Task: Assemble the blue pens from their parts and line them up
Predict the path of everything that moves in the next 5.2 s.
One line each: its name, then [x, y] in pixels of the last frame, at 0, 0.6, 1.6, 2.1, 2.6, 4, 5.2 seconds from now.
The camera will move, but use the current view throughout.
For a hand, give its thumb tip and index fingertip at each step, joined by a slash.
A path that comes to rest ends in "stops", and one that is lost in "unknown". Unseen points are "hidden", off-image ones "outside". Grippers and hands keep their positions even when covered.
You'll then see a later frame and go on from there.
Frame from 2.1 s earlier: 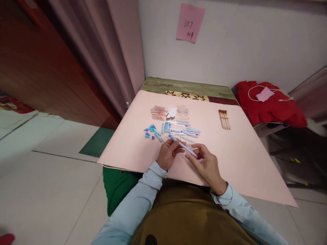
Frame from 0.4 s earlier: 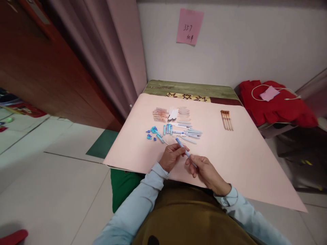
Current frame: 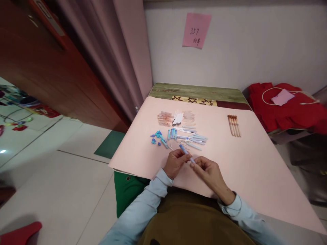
blue pen: [188, 155] [187, 155] [188, 153] [191, 149] [195, 148] [217, 136] [237, 121]
small blue pen topper: [159, 144] [159, 144] [159, 144] [168, 139] [184, 139] [215, 124] [237, 114]
left hand: [191, 156]/[190, 156] [191, 154]/[190, 156] [160, 145]/[159, 142] [169, 140]/[165, 139] [185, 139]/[184, 135] [191, 153]/[188, 145] [192, 158]/[191, 156]
right hand: [191, 165]/[194, 167] [191, 163]/[191, 165] [196, 160]/[194, 163] [199, 156]/[197, 157] [203, 155]/[201, 152] [223, 145]/[221, 143] [240, 124]/[239, 127]

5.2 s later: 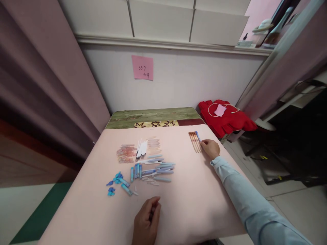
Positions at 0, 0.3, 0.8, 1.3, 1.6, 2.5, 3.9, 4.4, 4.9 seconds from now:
blue pen: [199, 139] [199, 137] [196, 136] [193, 141] [191, 145] [195, 156] stops
small blue pen topper: [197, 133] [197, 133] [195, 133] [191, 138] [189, 142] [191, 145] stops
left hand: [161, 206]/[161, 200] [161, 205]/[161, 200] [161, 206]/[162, 201] [161, 208]/[163, 202] [161, 208]/[162, 201] [162, 213]/[164, 206] [108, 201]/[109, 197] [109, 202]/[111, 198] [111, 202]/[113, 200]
right hand: [201, 142]/[202, 143] [194, 139]/[202, 135] [192, 141]/[197, 137] [189, 146]/[194, 143] [186, 151]/[192, 147] [172, 172]/[170, 169] [173, 172]/[173, 173] [166, 179]/[166, 179] [167, 177]/[167, 177]

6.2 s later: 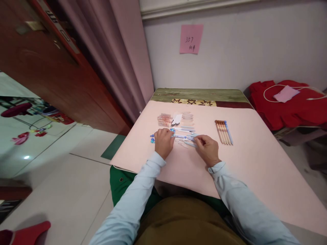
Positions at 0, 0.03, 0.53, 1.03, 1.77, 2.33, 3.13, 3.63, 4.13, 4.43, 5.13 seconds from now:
short blue patterned pen section: hidden hidden hidden [185, 141] [184, 145] [163, 144] [153, 141] [161, 143] [163, 143] [165, 141] [173, 142]
left hand: [174, 138]/[175, 135] [176, 137]/[176, 134] [177, 137]/[179, 138] [180, 144]/[182, 142] [184, 149]/[185, 146] [163, 145]/[164, 144] [154, 141]/[154, 139] [161, 145]/[162, 136] [164, 144]/[165, 140] [167, 142]/[167, 139] [174, 143]/[175, 142]
right hand: [196, 139]/[195, 140] [196, 138]/[196, 140] [196, 138]/[194, 139] [191, 142]/[191, 134] [190, 144]/[189, 140] [192, 141]/[190, 140] [186, 145]/[186, 146] [187, 146]/[186, 146] [183, 144]/[184, 146] [192, 136]/[191, 133] [185, 140]/[186, 139]

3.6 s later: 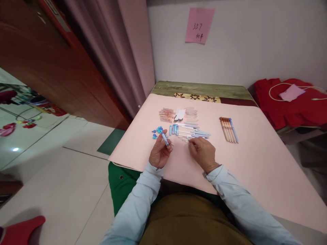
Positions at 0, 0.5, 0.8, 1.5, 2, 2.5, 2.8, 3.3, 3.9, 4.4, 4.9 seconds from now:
short blue patterned pen section: [166, 140] [168, 139] [169, 137] [179, 139] [178, 140] [174, 140] [169, 139] [160, 135] [162, 136] [163, 136] [160, 137]
left hand: [166, 142]/[167, 132] [169, 140]/[170, 136] [172, 139]/[171, 135] [181, 140]/[180, 138] [181, 140]/[180, 140] [176, 140]/[176, 139] [170, 139]/[171, 138] [159, 135]/[161, 134] [161, 135]/[163, 135] [163, 135]/[166, 136] [161, 137]/[162, 136]
right hand: [192, 143]/[190, 142] [188, 140]/[189, 142] [198, 132]/[197, 129] [192, 137]/[193, 136] [188, 141]/[189, 141] [189, 142]/[188, 139] [212, 127]/[208, 129] [193, 139]/[192, 140] [202, 135]/[203, 137] [200, 142]/[201, 143] [200, 138]/[201, 139]

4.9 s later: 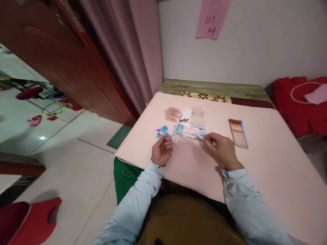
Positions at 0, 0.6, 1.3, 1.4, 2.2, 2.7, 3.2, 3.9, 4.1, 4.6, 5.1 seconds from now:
short blue patterned pen section: [163, 136] [164, 135] [166, 135] [167, 136] [175, 141] [177, 142] [175, 143] stops
light blue pen barrel: [200, 137] [204, 137] [202, 142] hidden hidden hidden hidden [202, 141] [202, 141] [207, 137] [201, 143]
left hand: [164, 136]/[166, 135] [164, 135]/[165, 134] [166, 135]/[167, 135] [166, 135]/[167, 135] [176, 141]/[177, 141] [179, 143]/[181, 143] [177, 142]/[179, 145] [174, 139]/[175, 139] [176, 140]/[177, 140] [175, 141]/[176, 141] [175, 142]/[177, 143]
right hand: [205, 140]/[206, 141] [210, 140]/[208, 139] [201, 142]/[200, 143] [199, 143]/[197, 143] [197, 140]/[196, 140] [187, 145]/[185, 145] [184, 145]/[182, 143] [207, 145]/[207, 142] [207, 146]/[207, 144] [214, 143]/[211, 142] [205, 146]/[205, 146]

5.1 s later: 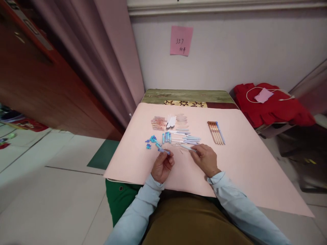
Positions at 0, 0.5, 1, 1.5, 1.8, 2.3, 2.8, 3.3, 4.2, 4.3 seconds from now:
short blue patterned pen section: [165, 151] [165, 152] [162, 151] [166, 152] [166, 152] [170, 156] [168, 154] [170, 155] stops
left hand: [167, 152]/[168, 152] [167, 153]/[169, 151] [162, 152]/[163, 150] [167, 152]/[168, 151] [168, 152]/[169, 153] [173, 158]/[173, 159] [169, 155]/[171, 157] [171, 156]/[173, 157] [173, 156]/[174, 156] [174, 156]/[176, 157]
right hand: [192, 150]/[193, 149] [193, 150]/[193, 147] [193, 149]/[193, 147] [189, 152]/[188, 147] [173, 162]/[169, 150] [176, 160]/[173, 157] [176, 161]/[180, 164] [174, 157]/[180, 163] [194, 150]/[194, 148] [195, 150]/[195, 148]

